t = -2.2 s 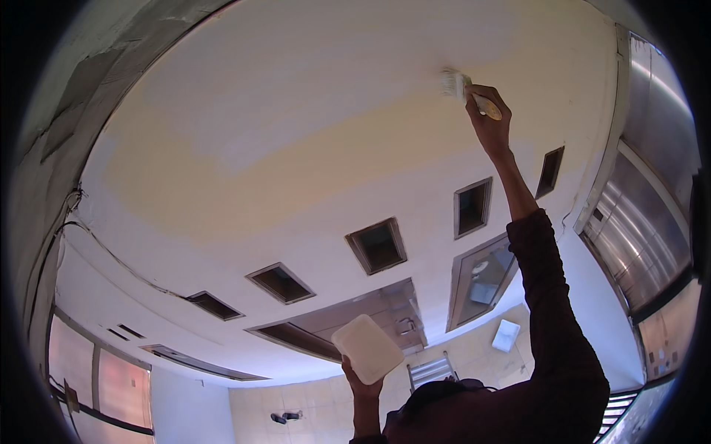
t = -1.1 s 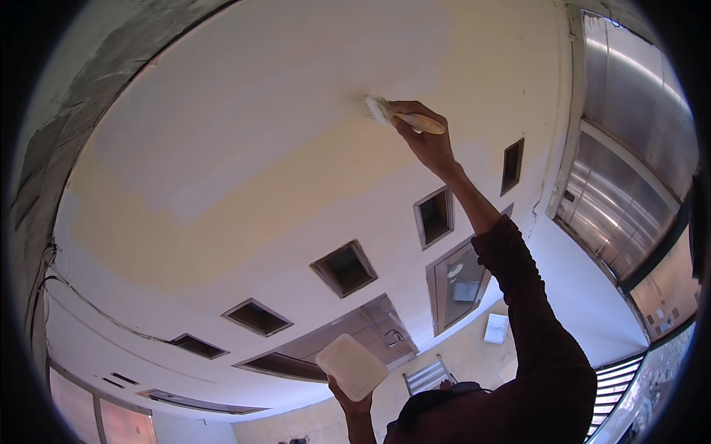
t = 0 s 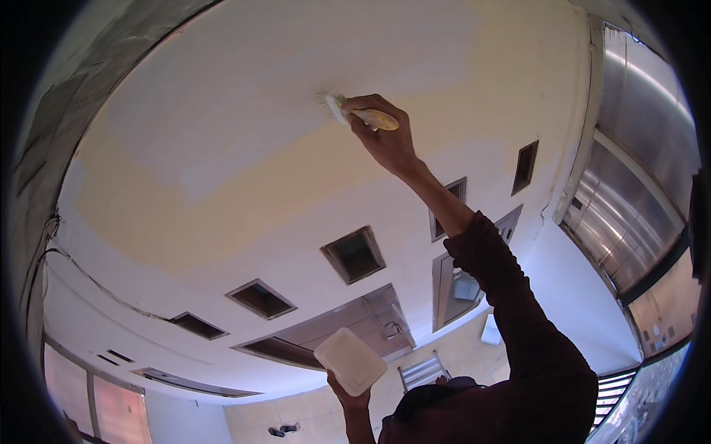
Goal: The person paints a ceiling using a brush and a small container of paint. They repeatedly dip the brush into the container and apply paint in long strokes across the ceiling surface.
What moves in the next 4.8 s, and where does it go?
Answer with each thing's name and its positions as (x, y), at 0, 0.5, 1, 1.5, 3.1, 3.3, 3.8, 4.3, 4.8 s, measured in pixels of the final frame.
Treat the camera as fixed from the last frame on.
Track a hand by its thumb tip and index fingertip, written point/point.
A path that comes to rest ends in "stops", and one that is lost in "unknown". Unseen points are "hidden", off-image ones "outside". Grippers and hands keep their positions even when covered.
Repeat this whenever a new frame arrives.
paintbrush with yellow handle: (355, 112) (417, 81) (268, 146) (373, 95) (192, 183) (194, 183) (273, 146) (211, 199) (396, 99)
small white plastic paint container: (350, 362) (351, 363) (344, 368) (349, 367) (336, 382) (334, 382) (339, 380) (333, 384) (337, 377)
left hand: (326, 372)/(340, 353) (326, 374)/(342, 355) (321, 380)/(335, 360) (325, 378)/(341, 358) (314, 397)/(325, 376) (312, 395)/(323, 375) (318, 393)/(331, 373) (311, 399)/(322, 378) (314, 390)/(328, 371)
right hand: (354, 116)/(348, 108) (412, 84)/(410, 77) (267, 150)/(260, 143) (367, 95)/(365, 88) (196, 194)/(187, 189) (194, 190)/(190, 183) (269, 153)/(262, 147) (211, 206)/(206, 203) (386, 100)/(386, 94)

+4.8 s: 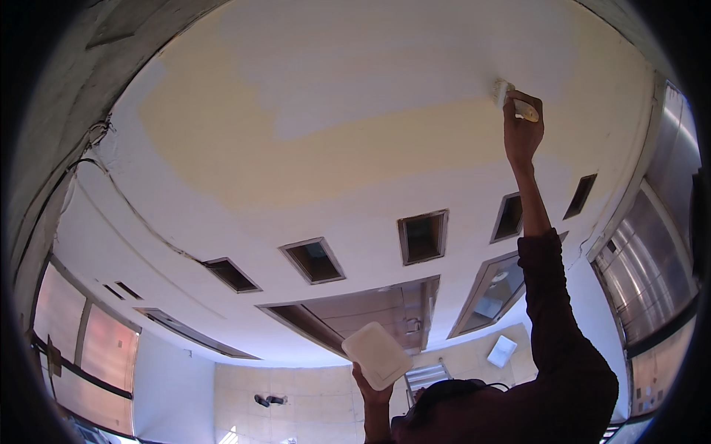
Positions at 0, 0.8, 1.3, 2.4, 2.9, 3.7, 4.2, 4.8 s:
paintbrush with yellow handle: (513, 102) (461, 96) (578, 99) (435, 288) (436, 296) (406, 157) (470, 137) (530, 134)
small white plastic paint container: (377, 355) (371, 360) (392, 348) (415, 320) (398, 317) (376, 337) (378, 338) (376, 343)
left hand: (351, 365)/(367, 348) (347, 365)/(364, 344) (366, 355)/(383, 338) (388, 327)/(408, 308) (369, 325)/(390, 305) (348, 345)/(364, 325) (352, 348)/(368, 329) (350, 351)/(365, 333)
right hand: (505, 100)/(505, 95) (464, 96)/(464, 89) (575, 98)/(577, 94) (434, 290)/(432, 286) (446, 288)/(435, 289) (405, 164)/(401, 149) (469, 143)/(469, 132) (526, 137)/(528, 128)

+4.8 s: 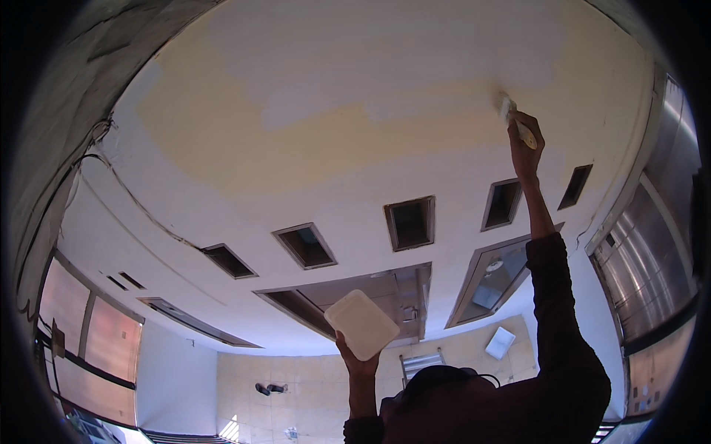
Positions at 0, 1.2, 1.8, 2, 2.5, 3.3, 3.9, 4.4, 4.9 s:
paintbrush with yellow handle: (515, 120) (284, 165) (384, 135) (346, 145) (300, 149) (300, 145) (403, 124) (413, 115) (474, 111)
small white plastic paint container: (362, 324) hidden (345, 342) (348, 343) (345, 345) (351, 341) (358, 334) (359, 335) (367, 331)
right hand: (512, 123)/(513, 114) (283, 174)/(276, 165) (377, 139)/(372, 130) (341, 148)/(335, 141) (300, 156)/(293, 149) (302, 148)/(296, 141) (395, 125)/(393, 117) (411, 119)/(408, 112) (470, 114)/(469, 103)

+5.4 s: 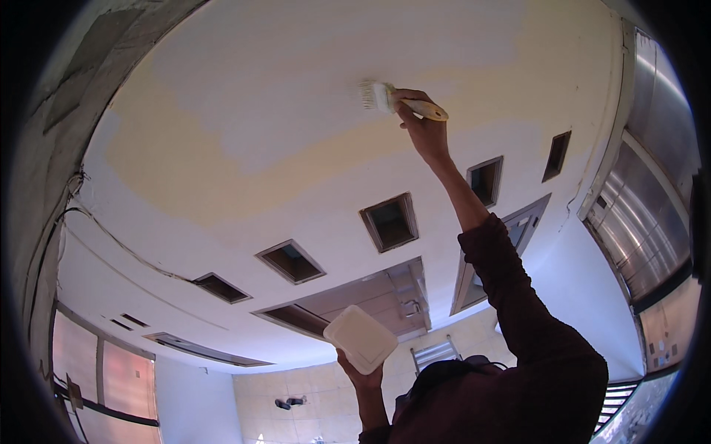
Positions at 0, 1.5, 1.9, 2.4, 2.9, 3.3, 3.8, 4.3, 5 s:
paintbrush with yellow handle: (402, 102) (408, 105) (390, 120) (498, 89) (278, 169) (445, 99) (348, 118) (383, 87) (251, 137)
right hand: (401, 104)/(399, 96) (405, 109)/(402, 101) (388, 124)/(386, 116) (492, 93)/(492, 85) (281, 173)/(277, 167) (441, 104)/(439, 98) (342, 124)/(338, 117) (379, 88)/(377, 83) (259, 140)/(254, 136)

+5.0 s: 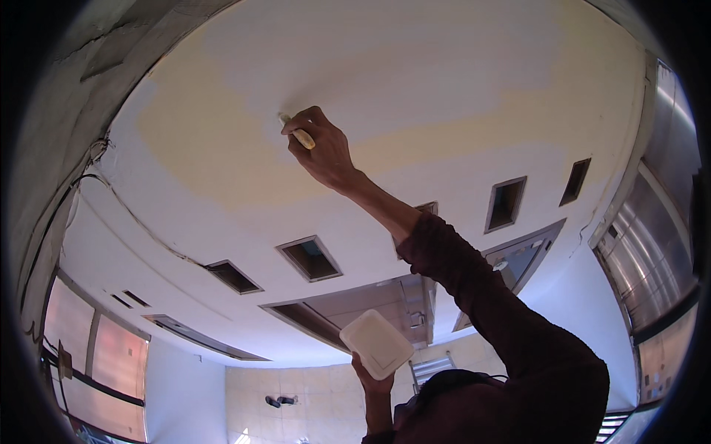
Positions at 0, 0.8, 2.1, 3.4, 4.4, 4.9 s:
paintbrush with yellow handle: (294, 130) (409, 66) (285, 105) (430, 285) (524, 166) (555, 124)
small white plastic paint container: (377, 344) (378, 345) (378, 344) (420, 306) (403, 321) (391, 330)
left hand: (350, 354)/(367, 336) (351, 355)/(368, 337) (351, 354)/(368, 335) (393, 310)/(415, 294) (384, 329)/(390, 310) (365, 337)/(382, 316)
right hand: (302, 134)/(298, 130) (403, 69)/(401, 62) (291, 110)/(285, 107) (429, 291)/(429, 282) (530, 172)/(527, 162) (558, 126)/(557, 120)

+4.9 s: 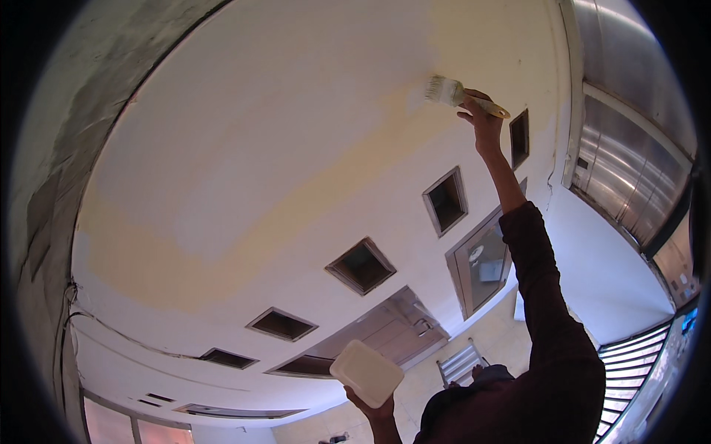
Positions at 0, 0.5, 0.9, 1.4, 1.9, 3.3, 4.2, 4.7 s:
paintbrush with yellow handle: (464, 98) (475, 91) (410, 142) (457, 96) (424, 106) (382, 119) (424, 104) (491, 50)
left hand: (341, 389)/(355, 362) (351, 385)/(358, 364) (353, 387)/(360, 365) (355, 381)/(356, 364) (358, 385)/(356, 367) (351, 389)/(363, 367) stops
right hand: (467, 99)/(466, 91) (472, 92)/(473, 86) (406, 148)/(404, 138) (458, 98)/(457, 91) (422, 112)/(418, 102) (383, 122)/(378, 115) (423, 104)/(419, 97) (486, 51)/(485, 44)

